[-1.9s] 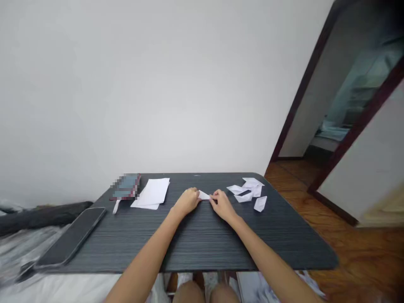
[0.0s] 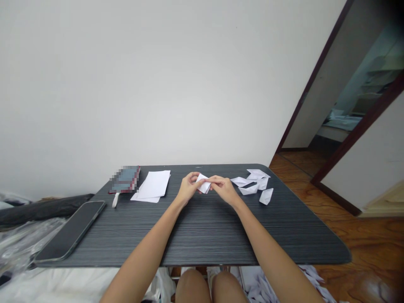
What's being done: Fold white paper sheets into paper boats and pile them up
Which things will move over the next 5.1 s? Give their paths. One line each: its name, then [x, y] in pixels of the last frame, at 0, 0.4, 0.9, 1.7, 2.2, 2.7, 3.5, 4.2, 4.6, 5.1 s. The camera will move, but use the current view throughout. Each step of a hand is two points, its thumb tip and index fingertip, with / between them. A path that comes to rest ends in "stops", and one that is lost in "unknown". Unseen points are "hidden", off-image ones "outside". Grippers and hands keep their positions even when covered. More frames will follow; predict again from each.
white folded paper boat: [204, 183] [204, 187] [205, 188] [210, 193] [209, 193] [209, 192] [208, 195] [205, 195] stops
left hand: [205, 180]/[202, 176] [201, 177]/[202, 183] [209, 188]/[206, 178] [207, 195]/[211, 194] [202, 191]/[204, 193] [201, 189]/[200, 192] [206, 193]/[205, 194] [201, 190]/[202, 191] [195, 188]/[198, 189] [202, 191]/[201, 189]
right hand: [210, 184]/[203, 182] [208, 184]/[206, 184] [211, 184]/[210, 188] [217, 194]/[212, 194] [216, 191]/[213, 193] [215, 189]/[213, 191] [210, 193]/[210, 195] [211, 193]/[212, 197] [209, 193]/[212, 195] [209, 192]/[210, 190]

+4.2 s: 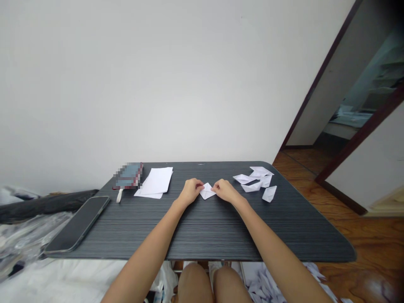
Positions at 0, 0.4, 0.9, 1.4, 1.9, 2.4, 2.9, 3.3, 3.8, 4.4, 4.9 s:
white folded paper boat: [207, 191] [206, 190] [207, 188] [209, 181] [207, 189] [208, 189] [209, 187] [208, 188] [208, 188] [213, 189] [213, 187]
left hand: [203, 186]/[205, 187] [198, 184]/[200, 185] [204, 187]/[203, 185] [205, 182]/[206, 179] [205, 192]/[205, 194] [205, 191]/[208, 192] [203, 188]/[205, 186] [203, 187]/[205, 189] [204, 188]/[201, 192] [208, 190]/[215, 190] [208, 197]/[215, 193]
right hand: [213, 189]/[214, 194] [211, 190]/[214, 191] [212, 188]/[212, 186] [213, 182]/[212, 182] [214, 192]/[211, 194] [212, 192]/[210, 193] [213, 187]/[211, 189] [213, 186]/[212, 190] [213, 187]/[212, 190] [216, 188]/[215, 188] [221, 187]/[217, 184]

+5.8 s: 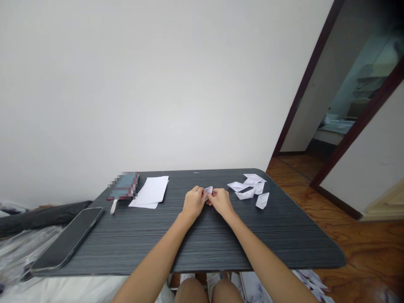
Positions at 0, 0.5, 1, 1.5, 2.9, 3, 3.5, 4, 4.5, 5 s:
left hand: [205, 192]/[205, 196] [199, 186]/[202, 186] [208, 193]/[207, 188] [209, 193]/[210, 199] [202, 191]/[206, 189] [201, 190]/[204, 186] [198, 190]/[205, 183] [203, 198]/[207, 191] [203, 192]/[204, 192] [205, 193]/[202, 186]
right hand: [207, 192]/[207, 198] [208, 188]/[205, 186] [208, 191]/[205, 187] [207, 191]/[206, 193] [207, 188]/[205, 191] [208, 187]/[207, 188] [208, 198]/[202, 193] [212, 196]/[208, 194] [211, 192]/[211, 192] [208, 191]/[209, 182]

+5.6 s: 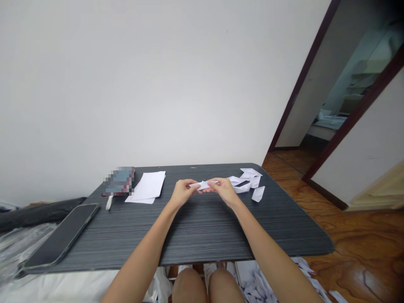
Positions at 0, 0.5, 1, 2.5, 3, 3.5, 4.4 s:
white folded paper boat: [203, 185] [203, 187] [203, 182] [221, 177] [221, 177] stops
white paper sheet: [150, 185] [150, 185] [150, 185] [149, 184] [150, 184] [197, 188] [195, 190]
left hand: [201, 185]/[202, 186] [201, 187]/[202, 191] [192, 179]/[195, 187] [161, 192]/[159, 189] [156, 189]/[157, 190] [200, 176]/[202, 179] [195, 175]/[198, 174]
right hand: [207, 183]/[206, 183] [206, 182]/[204, 185] [213, 179]/[205, 180] [221, 179]/[218, 174] [220, 179]/[218, 174] [204, 188]/[202, 170] [207, 182]/[206, 184]

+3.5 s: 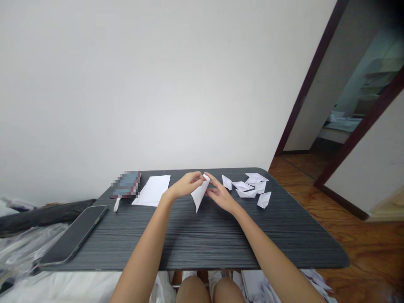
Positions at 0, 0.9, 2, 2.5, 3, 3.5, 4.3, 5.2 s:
white paper sheet: [200, 193] [199, 195] [201, 195] [203, 193] [200, 191] [189, 182] [197, 192] [209, 185]
left hand: [204, 181]/[206, 184] [199, 179]/[201, 179] [200, 179]/[201, 179] [198, 179]/[200, 178] [195, 177]/[196, 175] [180, 170]/[180, 169] [207, 188]/[210, 189] [202, 181]/[204, 182]
right hand: [207, 193]/[206, 174] [211, 187]/[209, 188] [210, 187]/[210, 182] [209, 189]/[209, 190] [204, 197]/[203, 198] [200, 208]/[202, 209] [212, 189]/[209, 193] [220, 178]/[216, 171]

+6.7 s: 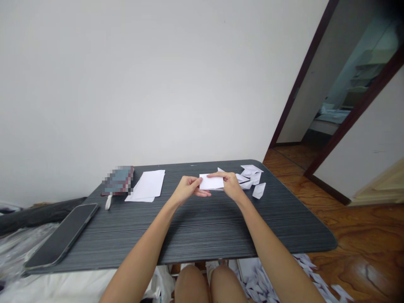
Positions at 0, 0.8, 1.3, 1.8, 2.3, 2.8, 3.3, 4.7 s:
white paper sheet: [211, 182] [214, 189] [214, 195] [211, 189] [211, 187] [208, 191] [213, 193] [210, 181]
left hand: [205, 179]/[207, 185] [209, 186]/[208, 194] [211, 191]/[209, 199] [206, 187]/[204, 196] [206, 183]/[208, 190] [203, 180]/[202, 190] [203, 195]/[209, 190] [204, 182]/[204, 172]
right hand: [216, 180]/[207, 177] [219, 175]/[212, 172] [210, 184]/[208, 188] [212, 178]/[209, 178] [213, 179]/[212, 185] [208, 183]/[206, 187] [212, 184]/[209, 188] [211, 180]/[215, 167]

